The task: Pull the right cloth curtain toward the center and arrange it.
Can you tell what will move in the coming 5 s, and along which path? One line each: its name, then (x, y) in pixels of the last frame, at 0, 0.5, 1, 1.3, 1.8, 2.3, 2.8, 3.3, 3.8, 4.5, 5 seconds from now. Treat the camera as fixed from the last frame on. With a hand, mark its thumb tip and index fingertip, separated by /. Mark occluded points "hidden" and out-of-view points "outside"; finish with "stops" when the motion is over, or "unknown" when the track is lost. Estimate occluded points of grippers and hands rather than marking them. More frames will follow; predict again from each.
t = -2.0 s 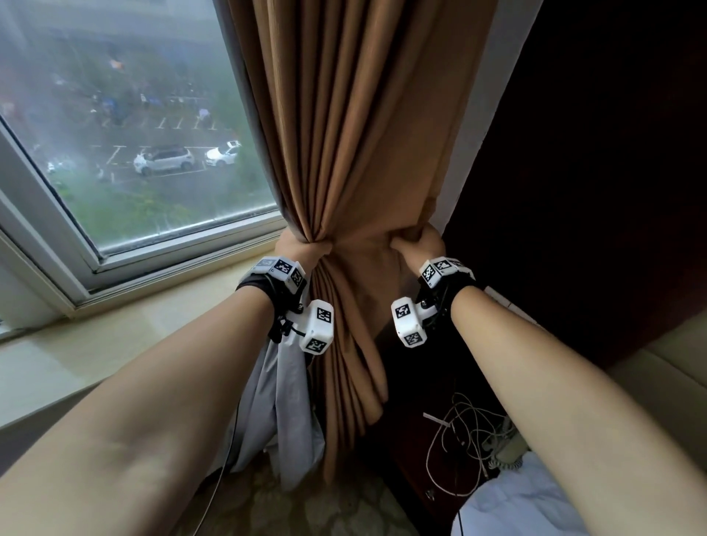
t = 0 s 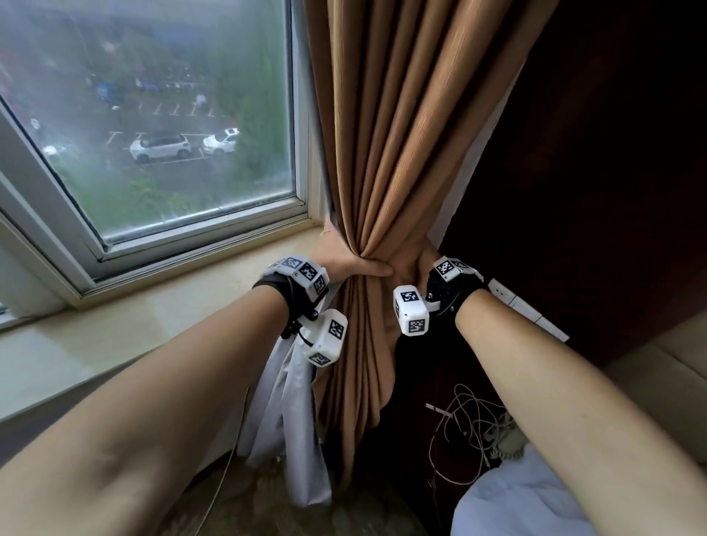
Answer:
brown curtain with gray lining: (381, 199) (393, 213) (375, 197) (356, 203) (357, 208) (353, 209) (357, 210) (360, 216) (362, 213) (370, 212) (365, 206)
brown fabric tieback: hidden hidden hidden hidden hidden hidden hidden hidden (351, 307) (354, 302) (361, 269)
right hand: (427, 243)/(448, 254) (472, 273)/(496, 261) (401, 235)/(387, 236) (360, 256)/(362, 239) (335, 293)/(341, 300) (315, 273)/(310, 293) (300, 275)/(332, 291) (315, 315)/(314, 313) (330, 289)/(332, 292) (361, 337)/(369, 332) (387, 263)/(384, 260)

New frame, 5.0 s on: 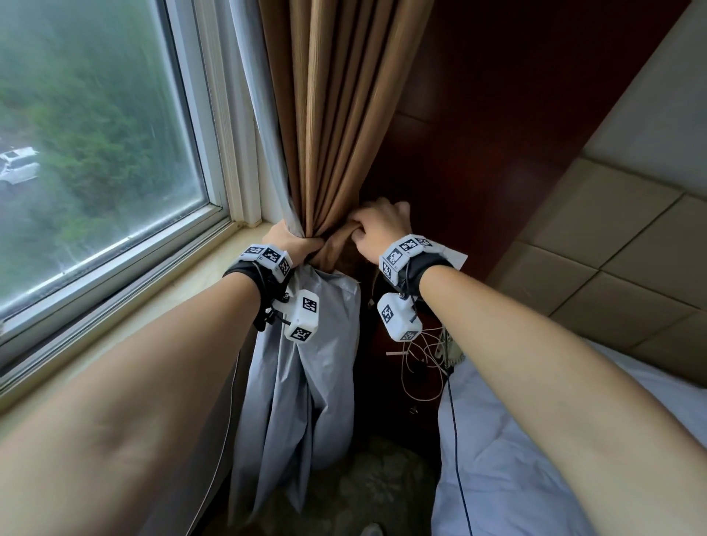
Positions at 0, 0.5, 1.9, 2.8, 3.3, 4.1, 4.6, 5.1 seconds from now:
brown curtain with gray lining: (320, 188) (314, 195) (323, 195) (332, 199) (336, 200) (347, 184) (362, 186) (356, 189)
brown fabric tieback: (335, 245) (325, 273) (346, 284) (327, 297) (320, 294) (348, 315) (376, 316) (368, 316)
left hand: (328, 242)/(314, 230) (323, 245)/(310, 234) (329, 246)/(315, 231) (321, 249)/(308, 232) (320, 247)/(306, 229) (350, 256)/(327, 246) (373, 257)/(357, 254) (364, 258)/(361, 255)
right hand: (358, 232)/(350, 231) (321, 275)/(320, 263) (327, 285)/(321, 280) (323, 249)/(329, 254) (362, 239)/(418, 214) (377, 207)/(375, 212) (369, 207)/(371, 210) (369, 209)/(377, 215)

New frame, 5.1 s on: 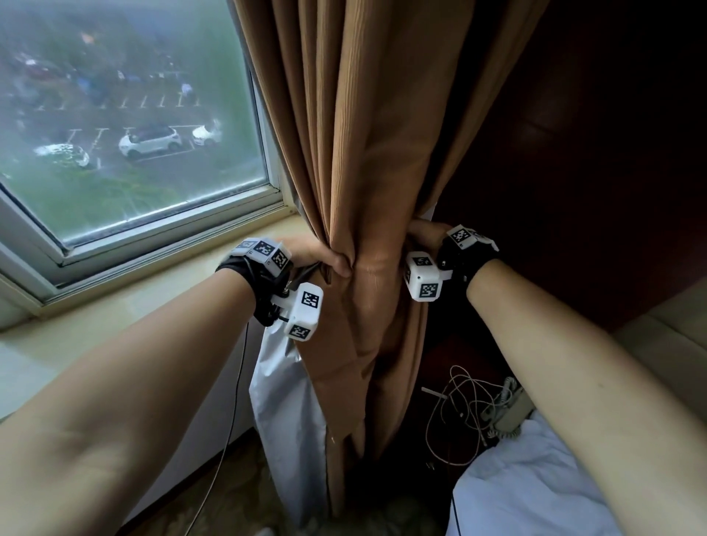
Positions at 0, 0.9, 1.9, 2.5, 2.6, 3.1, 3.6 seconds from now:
brown curtain with gray lining: (370, 199) (349, 192) (338, 213) (339, 214) (340, 216) (341, 210) (349, 211)
brown fabric tieback: (334, 354) hidden (285, 354) (303, 353) (304, 356) (320, 308) (336, 296)
left hand: (351, 284)/(356, 279) (327, 233)/(322, 212) (322, 275)/(343, 245) (325, 259)/(333, 223) (325, 260)/(333, 223) (328, 260)/(338, 237) (335, 261)/(342, 235)
right hand: (392, 226)/(386, 237) (357, 233)/(364, 227) (351, 260)/(349, 254) (304, 304)/(325, 304) (295, 306)/(319, 303) (322, 285)/(326, 281) (320, 284)/(339, 286)

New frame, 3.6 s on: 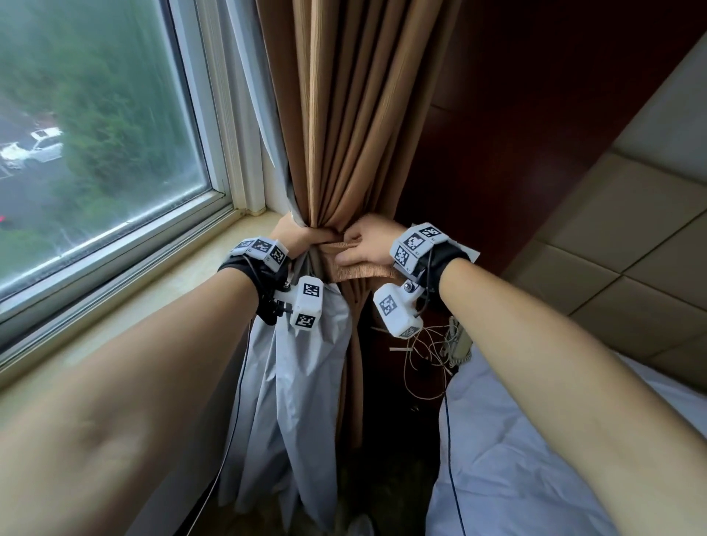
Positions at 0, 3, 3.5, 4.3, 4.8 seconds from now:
brown curtain with gray lining: (340, 193) hidden (334, 185) (314, 160) (295, 163)
brown fabric tieback: (351, 267) hidden (336, 266) (308, 245) (276, 252)

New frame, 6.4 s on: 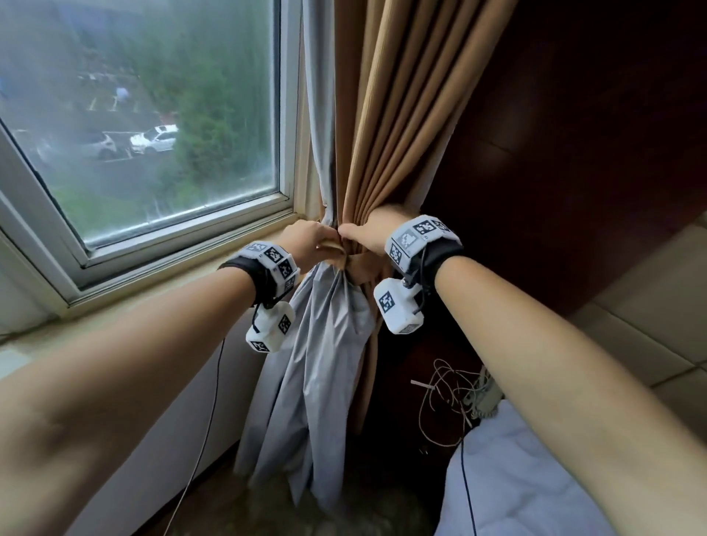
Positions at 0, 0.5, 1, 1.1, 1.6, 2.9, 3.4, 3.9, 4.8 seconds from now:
brown curtain with gray lining: (365, 193) (368, 194) (379, 198) (378, 197) (373, 195) (372, 190) (374, 188) (373, 187) (379, 191)
brown fabric tieback: (356, 265) (349, 258) (353, 260) (354, 259) (358, 254) (359, 253) (365, 253) (365, 254) (360, 259)
left hand: (338, 258)/(339, 253) (334, 254)/(334, 250) (352, 261)/(359, 257) (352, 251)/(357, 252) (354, 245)/(350, 232) (349, 246)/(351, 246) (353, 237)/(341, 227) (343, 228)/(335, 224) (353, 242)/(350, 242)
right hand: (341, 223)/(369, 233) (361, 248)/(365, 252) (366, 253)/(373, 257) (365, 255)/(374, 259) (365, 256)/(381, 257) (359, 240)/(380, 242) (360, 238)/(367, 245) (359, 238)/(361, 245) (361, 243)/(376, 246)

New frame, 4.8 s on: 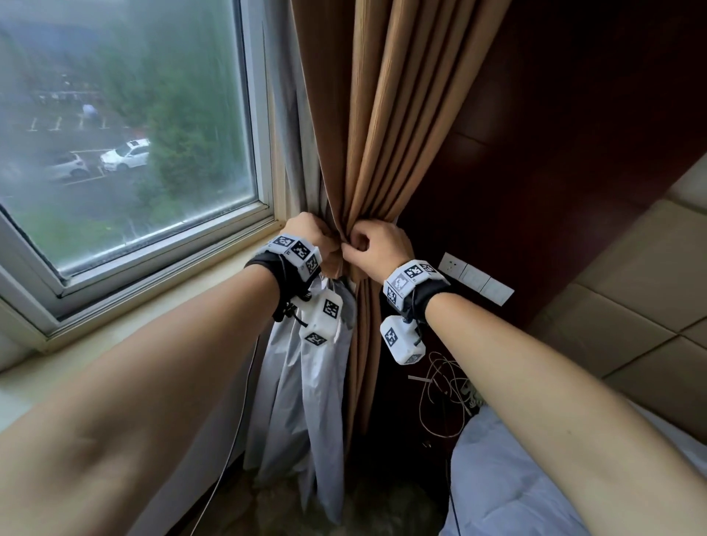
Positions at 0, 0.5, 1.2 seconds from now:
brown curtain with gray lining: (357, 193) (358, 203) (353, 210)
left hand: (336, 247)/(333, 246) (335, 244)/(328, 247) (326, 281)/(319, 267)
right hand: (343, 247)/(359, 249) (333, 273)/(339, 280) (326, 276)/(343, 279)

